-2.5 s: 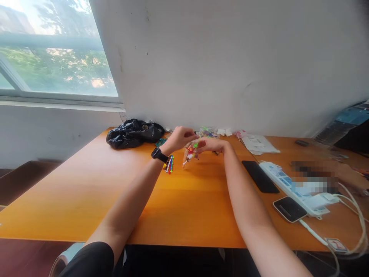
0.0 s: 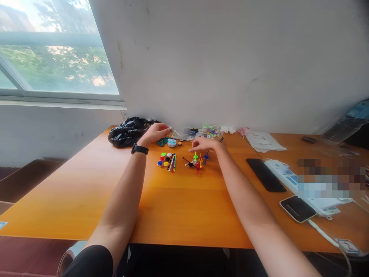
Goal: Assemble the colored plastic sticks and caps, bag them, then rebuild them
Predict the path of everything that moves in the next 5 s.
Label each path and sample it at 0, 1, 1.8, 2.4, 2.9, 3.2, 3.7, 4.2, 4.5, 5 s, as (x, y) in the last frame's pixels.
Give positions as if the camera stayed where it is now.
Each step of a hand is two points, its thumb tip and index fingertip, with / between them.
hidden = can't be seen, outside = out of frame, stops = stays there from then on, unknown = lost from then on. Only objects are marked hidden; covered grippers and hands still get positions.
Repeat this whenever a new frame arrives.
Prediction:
black plastic stick: (190, 163) (186, 129) (193, 132) (188, 158) stops
black round cap: (190, 165) (186, 135) (187, 133) (181, 156) stops
white plastic stick: (191, 163) (191, 163) (191, 163) (191, 163) (202, 162) (202, 160) (197, 154) (187, 121) (184, 120) (187, 133)
white round cap: (194, 162) (194, 162) (194, 162) (197, 161) (199, 161) (201, 160) (197, 154) (189, 126) (184, 123) (186, 134)
left hand: (172, 131)/(170, 132) (189, 135)/(186, 136) (189, 138)/(186, 134) (182, 161)/(184, 157) (172, 134)/(168, 136) (171, 135)/(166, 137) (174, 143)/(173, 143) (193, 128)/(190, 128) (187, 124)/(186, 128) (189, 134)/(187, 135)
right hand: (188, 153)/(193, 151) (185, 136)/(186, 137) (188, 133)/(190, 131) unknown

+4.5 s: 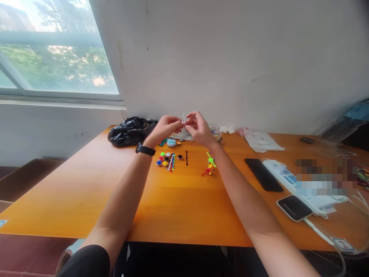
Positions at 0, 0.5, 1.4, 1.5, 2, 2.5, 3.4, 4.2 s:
white plastic stick: (184, 120) (186, 133) (191, 157) stops
white round cap: (184, 123) (185, 134) (182, 157) (182, 158) (179, 156) (178, 160) (178, 160) hidden
red plastic stick: (206, 172) (206, 172) (206, 172) (206, 172) (204, 172) (189, 148) (188, 143) (191, 160)
red round cap: (208, 170) (208, 170) (208, 170) (208, 170) (207, 170) (188, 145) (185, 139) (181, 165)
left hand: (186, 124)/(186, 128) (189, 134)/(186, 135) (183, 167)/(187, 164) (182, 168)/(186, 164) (180, 164)/(184, 158) (185, 153)/(187, 148) (185, 144)/(185, 141) (182, 168)/(184, 168)
right hand: (184, 127)/(185, 120) (185, 133)/(187, 132) (191, 157)/(194, 155) (195, 159)/(197, 156) (211, 176)/(207, 169) (189, 153)/(191, 150) (184, 144)/(185, 142) (189, 163)/(187, 155)

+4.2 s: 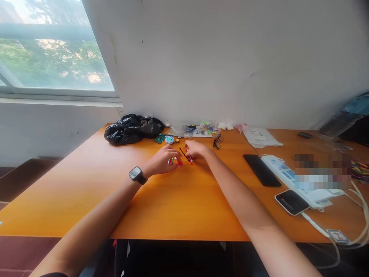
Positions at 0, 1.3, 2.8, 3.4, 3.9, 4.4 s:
green plastic stick: hidden (207, 155) (185, 154) (186, 155) (189, 157) (189, 157)
green round cap: hidden (209, 158) (183, 152) (180, 153) stops
blue plastic stick: (214, 157) (214, 157) hidden hidden (214, 155) (189, 135)
blue round cap: hidden hidden hidden hidden (212, 154) (187, 136)
left hand: (180, 165)/(182, 165) (180, 165)/(180, 159) (185, 159)/(185, 156) (185, 156)/(184, 156) (185, 157)/(185, 156) (190, 142)/(189, 136)
right hand: (187, 160)/(185, 152) (208, 158)/(210, 155) (189, 157)/(190, 151) (183, 159)/(183, 151) (211, 157)/(213, 152) (189, 140)/(190, 138)

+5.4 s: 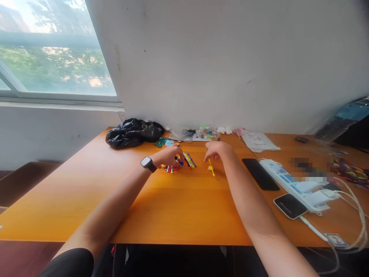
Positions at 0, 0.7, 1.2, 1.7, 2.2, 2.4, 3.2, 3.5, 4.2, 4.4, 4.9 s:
yellow plastic stick: (211, 168) (204, 159) (189, 140) (185, 140) (193, 159) (192, 160) (188, 162) hidden hidden hidden hidden
yellow round cap: (210, 168) (204, 158) (189, 139) (183, 138) (180, 167) (177, 163) stops
left hand: (180, 165)/(182, 163) (178, 162)/(181, 157) (187, 143)/(188, 137) (184, 147)/(185, 143) (181, 172)/(184, 169) (176, 164)/(181, 159) (175, 152)/(176, 147) (171, 162)/(172, 152) (171, 160)/(174, 154) (171, 158)/(173, 150) (168, 157)/(171, 150)

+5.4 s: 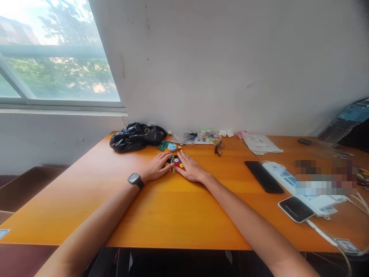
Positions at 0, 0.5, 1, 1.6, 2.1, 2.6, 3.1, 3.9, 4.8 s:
clear plastic bag: (209, 136) (209, 136) (209, 136) (209, 136) (209, 136) (209, 136) (205, 135) (201, 151) (179, 137)
bunch of capped colored sticks: hidden hidden hidden hidden hidden (210, 136) (204, 135) (199, 153) (219, 170)
blue stick with cap: hidden hidden hidden hidden hidden hidden hidden (199, 157) (210, 173)
left hand: (174, 164)/(175, 155) (177, 173)/(178, 157) (172, 173)/(171, 149) (172, 171)/(171, 155) (172, 168)/(171, 153) (168, 157)/(170, 151) (165, 153)/(166, 147) (199, 139)/(196, 146) (176, 135)/(173, 140)
right hand: (175, 168)/(177, 153) (181, 171)/(183, 154) (182, 171)/(184, 151) (181, 170)/(182, 153) (185, 158)/(188, 149) (203, 147)/(205, 145) (208, 135)/(205, 133) (211, 160)/(209, 153) (207, 159)/(207, 155)

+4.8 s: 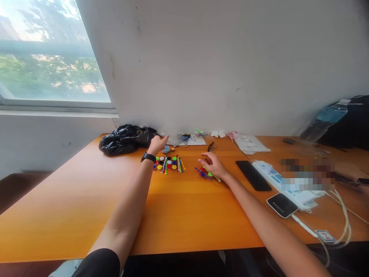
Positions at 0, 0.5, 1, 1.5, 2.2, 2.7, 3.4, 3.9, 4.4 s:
group of colored caps and sticks: (161, 164) hidden hidden hidden hidden (150, 162) (153, 163) (150, 164) (150, 164)
blue stick with cap: (203, 174) (203, 174) (203, 174) (203, 174) (203, 174) (199, 169) (204, 162) (182, 164) (183, 156)
left hand: (169, 136)/(166, 142) (184, 160)/(183, 153) (178, 164)/(180, 157) (173, 161)/(176, 155) (162, 165)/(167, 158) (174, 169)/(176, 159) (156, 163)/(158, 154) (158, 160)/(155, 159) (182, 161)/(182, 153)
right hand: (199, 159)/(199, 156) (190, 173)/(188, 160) (179, 174)/(179, 160) (166, 173)/(174, 154) (152, 174)/(162, 156) (196, 170)/(198, 168) (198, 152)/(203, 161) (176, 154)/(180, 163) (181, 150)/(182, 159)

